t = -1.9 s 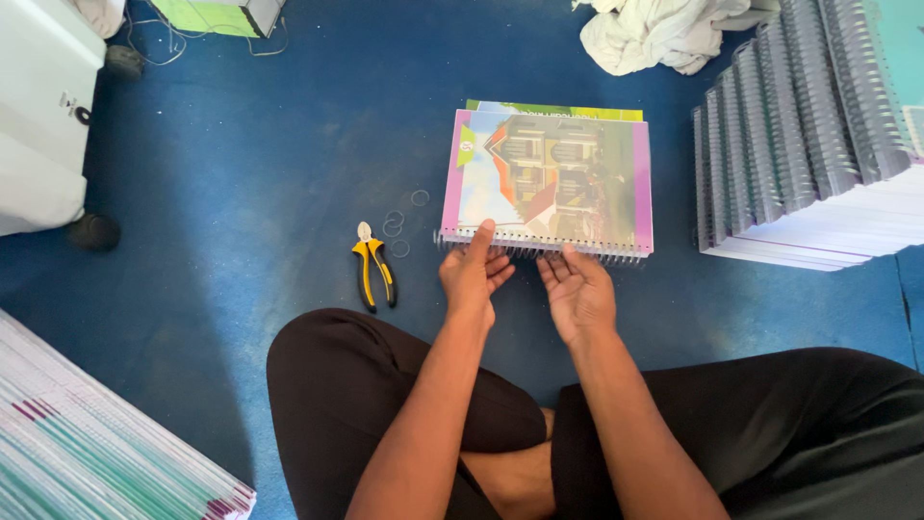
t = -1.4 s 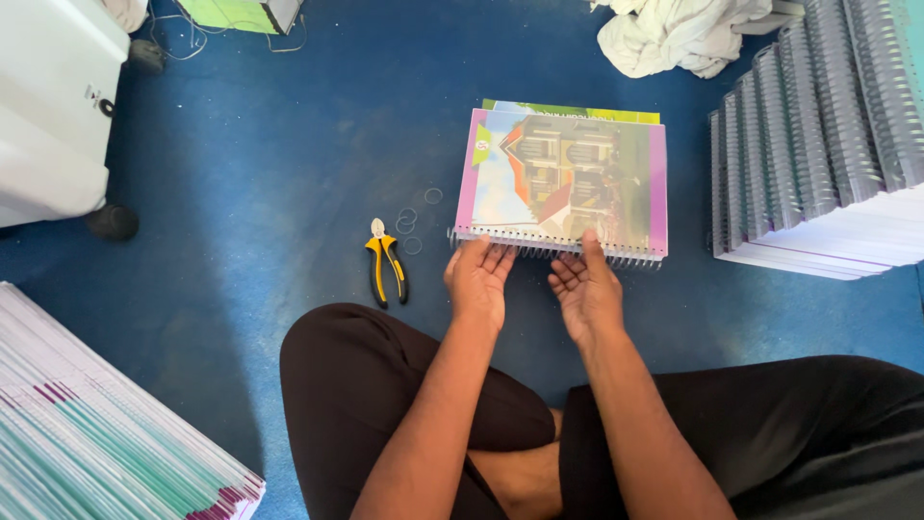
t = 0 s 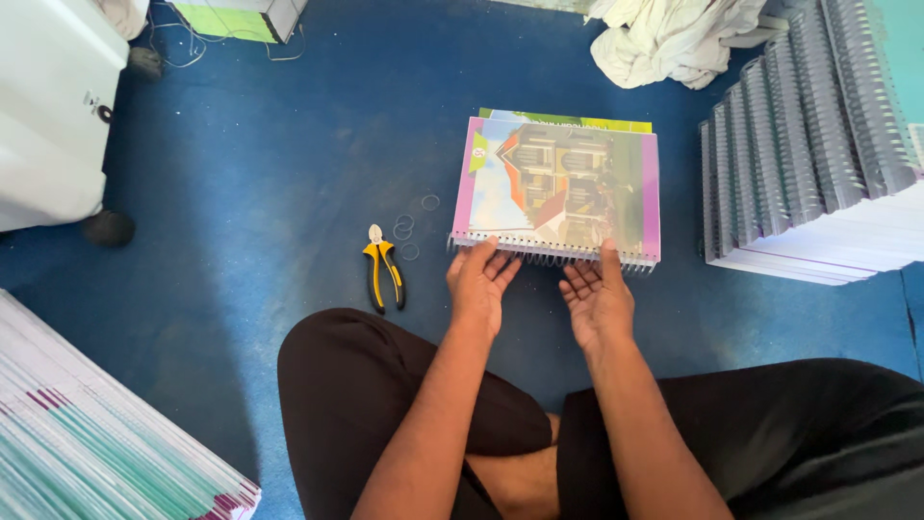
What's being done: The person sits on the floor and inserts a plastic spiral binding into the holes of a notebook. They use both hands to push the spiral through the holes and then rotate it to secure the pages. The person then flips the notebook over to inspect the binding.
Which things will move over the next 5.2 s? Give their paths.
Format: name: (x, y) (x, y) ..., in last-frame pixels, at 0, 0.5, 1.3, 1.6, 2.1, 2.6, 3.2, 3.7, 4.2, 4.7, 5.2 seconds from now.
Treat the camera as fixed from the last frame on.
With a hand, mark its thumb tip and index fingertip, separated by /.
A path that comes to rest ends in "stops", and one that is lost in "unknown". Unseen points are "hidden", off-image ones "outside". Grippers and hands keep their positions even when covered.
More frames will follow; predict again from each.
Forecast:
left hand: (489, 239)/(488, 234) (487, 234)/(491, 240) (471, 232)/(479, 234) (468, 238)/(473, 233) (470, 239)/(474, 234) (472, 230)/(484, 234) (499, 231)/(506, 241) (479, 230)/(484, 246) (510, 244)/(507, 237) (501, 234)/(506, 238) (526, 244)/(526, 250)
right hand: (611, 240)/(587, 256) (654, 253)/(621, 252) (664, 257)/(630, 252) (665, 253)/(630, 254) (663, 243)/(627, 255) (647, 244)/(626, 256) (610, 247)/(602, 247) (600, 250)/(597, 242) (615, 237)/(599, 251) (592, 245)/(595, 250) (578, 257)/(586, 242)

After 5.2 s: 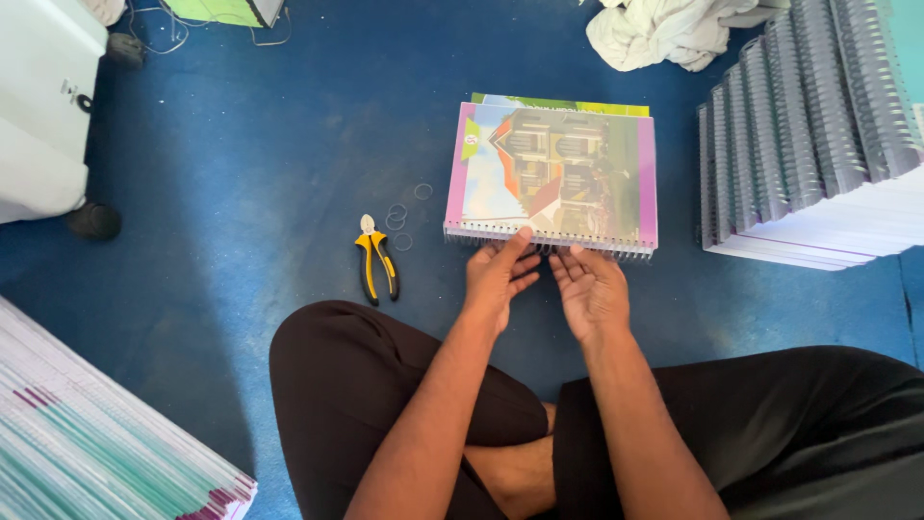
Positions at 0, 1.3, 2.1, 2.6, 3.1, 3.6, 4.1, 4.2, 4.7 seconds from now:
purple-edged notebook with a house cover: (553, 175) (554, 176) (557, 176) (557, 175) (555, 175) (558, 176) (563, 172) (564, 176) (574, 214)
clear plastic spiral coil: (549, 243) (550, 243) (552, 244) (553, 242) (552, 243) (554, 243) (567, 211) (570, 202) (581, 186)
left hand: (524, 235)/(524, 241) (508, 237)/(505, 227) (472, 234)/(471, 228) (461, 227)/(468, 223) (465, 225)/(472, 223) (457, 217)/(450, 210) (450, 211)/(462, 174) (463, 212)/(455, 168) (458, 197)/(428, 169)
right hand: (576, 248)/(585, 233) (586, 232)/(581, 244) (618, 237)/(590, 240) (614, 239)/(591, 240) (634, 244)/(613, 242) (653, 236)/(658, 233) (712, 212)/(676, 190) (711, 221)/(684, 185) (706, 212)/(707, 189)

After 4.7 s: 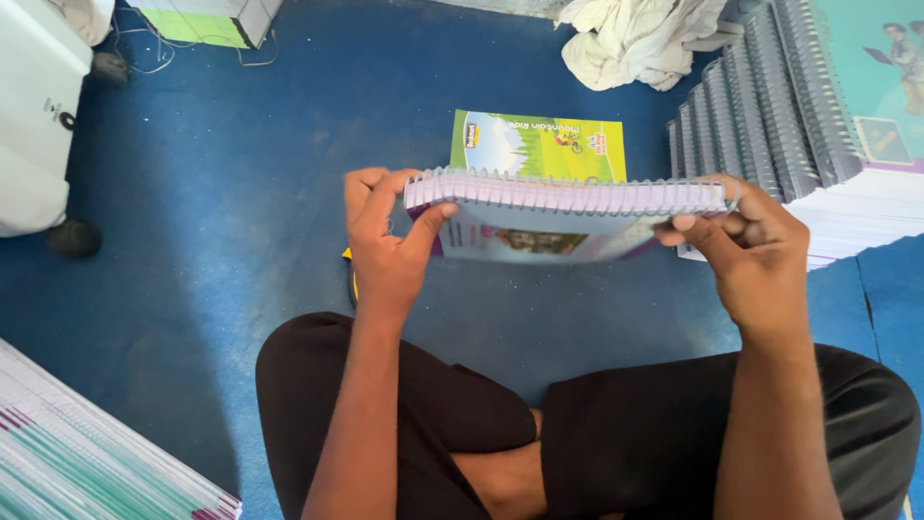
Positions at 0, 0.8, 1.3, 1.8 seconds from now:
purple-edged notebook with a house cover: (560, 220) (540, 245) (544, 243) (551, 240)
clear plastic spiral coil: (566, 194) (546, 220) (550, 216) (557, 210)
left hand: (451, 205)/(423, 179) (474, 241)/(443, 195) (479, 234)/(459, 214) (482, 230)/(453, 191)
right hand: (681, 216)/(682, 195) (619, 262)/(652, 203) (607, 251)/(623, 232) (615, 250)/(642, 210)

